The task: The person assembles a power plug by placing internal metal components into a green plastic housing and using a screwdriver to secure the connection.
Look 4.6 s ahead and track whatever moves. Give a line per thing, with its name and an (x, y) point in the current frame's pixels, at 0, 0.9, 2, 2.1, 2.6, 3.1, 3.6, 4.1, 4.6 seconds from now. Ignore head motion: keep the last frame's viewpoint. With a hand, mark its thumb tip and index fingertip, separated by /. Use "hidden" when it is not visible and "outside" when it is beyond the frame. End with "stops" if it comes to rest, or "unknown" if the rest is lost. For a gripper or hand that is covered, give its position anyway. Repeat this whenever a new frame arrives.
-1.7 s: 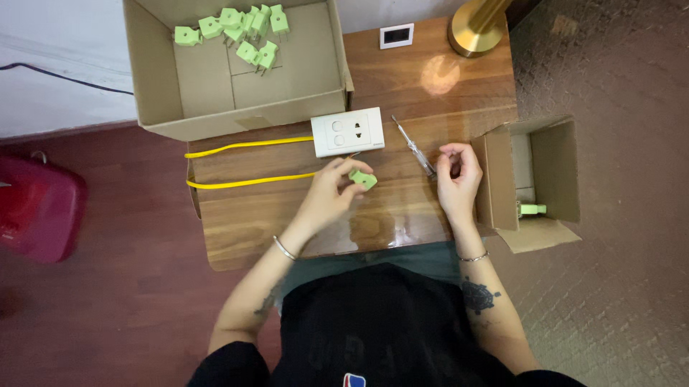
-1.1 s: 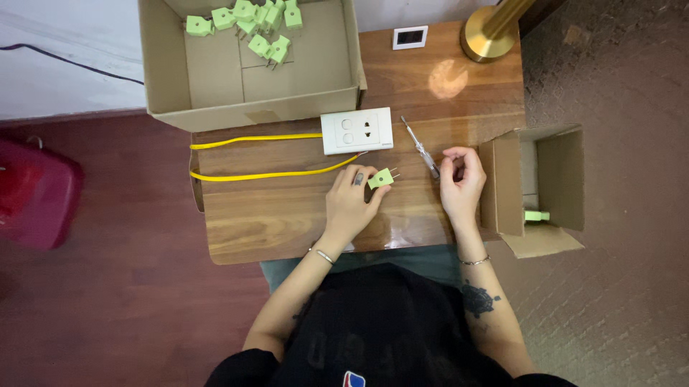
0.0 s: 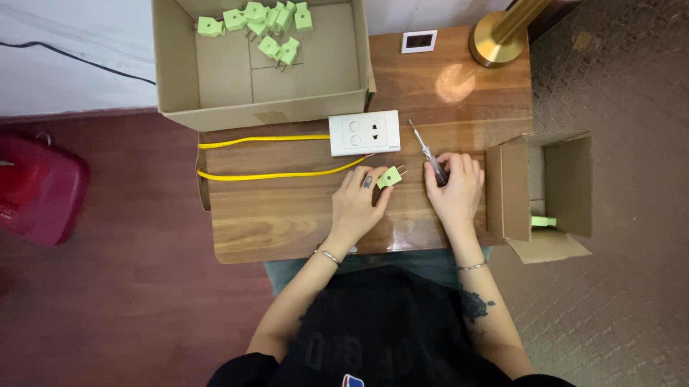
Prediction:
clear-handled screwdriver: (428, 153) (442, 171) (410, 160) (410, 160) (406, 161) (401, 169) (400, 176) (405, 173) (399, 171)
right hand: (427, 167)/(439, 165) (433, 168)/(445, 164) (391, 158)/(409, 154) (390, 158)/(407, 154) (386, 160)/(403, 154) (386, 169)/(395, 164) (395, 177)/(382, 167) (390, 177)/(403, 166) (393, 174)/(385, 165)

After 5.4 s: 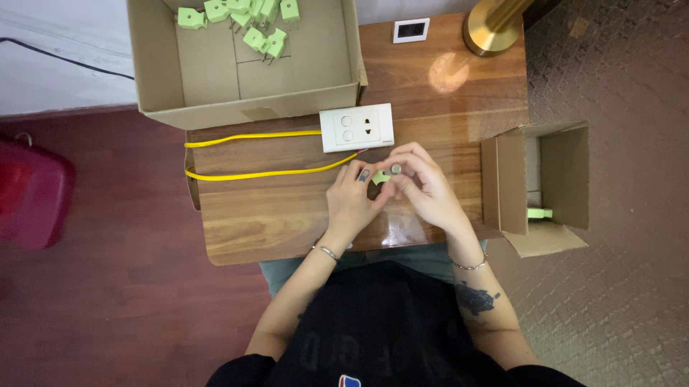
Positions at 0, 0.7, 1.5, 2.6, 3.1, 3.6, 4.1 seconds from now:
right hand: (391, 177)/(383, 167) (383, 177)/(383, 167) (389, 174)/(387, 166) (387, 180)/(393, 159) (401, 166)/(382, 159) (380, 181)/(392, 168) (394, 170)/(381, 148)

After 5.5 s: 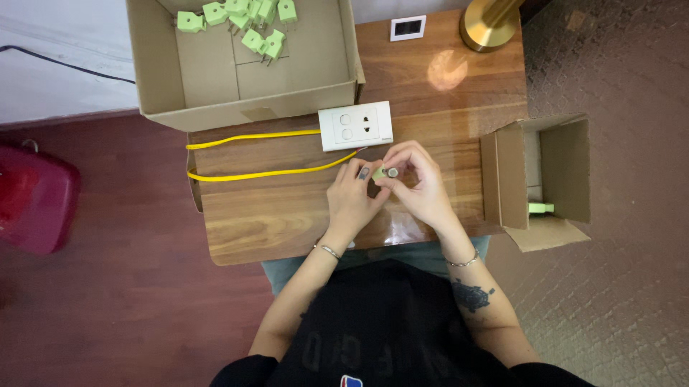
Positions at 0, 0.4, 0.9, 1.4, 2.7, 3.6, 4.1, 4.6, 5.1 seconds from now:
clear-handled screwdriver: (390, 172) (394, 163) (392, 166) (446, 138) (431, 123) stops
right hand: (374, 181)/(387, 167) (388, 170)/(381, 154) (384, 172)/(385, 161) (439, 138)/(450, 134) (416, 163)/(408, 158) (386, 192)/(388, 172) (385, 194)/(387, 176) (396, 176)/(403, 161) (401, 170)/(395, 161)

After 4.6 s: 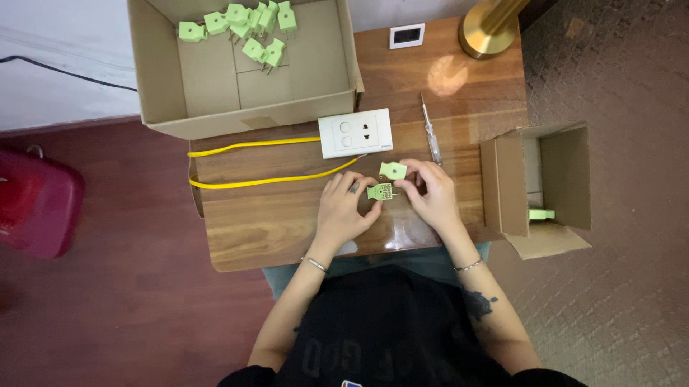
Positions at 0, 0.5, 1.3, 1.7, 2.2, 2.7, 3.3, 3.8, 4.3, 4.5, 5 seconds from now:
right hand: (395, 182)/(402, 168) (400, 176)/(394, 168) (403, 173)/(397, 169) (402, 174)/(396, 167) (403, 181)/(400, 176) (399, 187)/(398, 186) (407, 180)/(406, 180) (408, 177)/(406, 176) (398, 196)/(398, 191) stops

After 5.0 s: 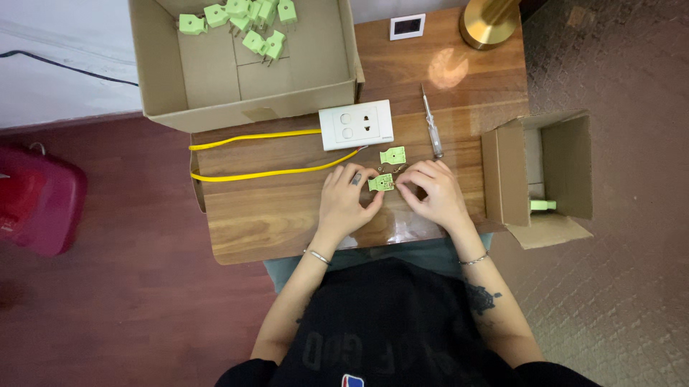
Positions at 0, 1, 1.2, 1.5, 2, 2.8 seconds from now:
metal plug pin: (393, 184) (398, 172) (398, 172) (398, 170) hidden hidden
left hand: (380, 196)/(376, 178) (379, 197)/(376, 179) (379, 197)/(376, 180) (378, 197)/(376, 179) (348, 169)/(354, 158) (354, 186)/(355, 186)
right hand: (399, 186)/(399, 185) (405, 175)/(404, 174) (404, 174)/(403, 172) (405, 175)/(402, 173) (389, 190)/(390, 175) (386, 192)/(388, 175)

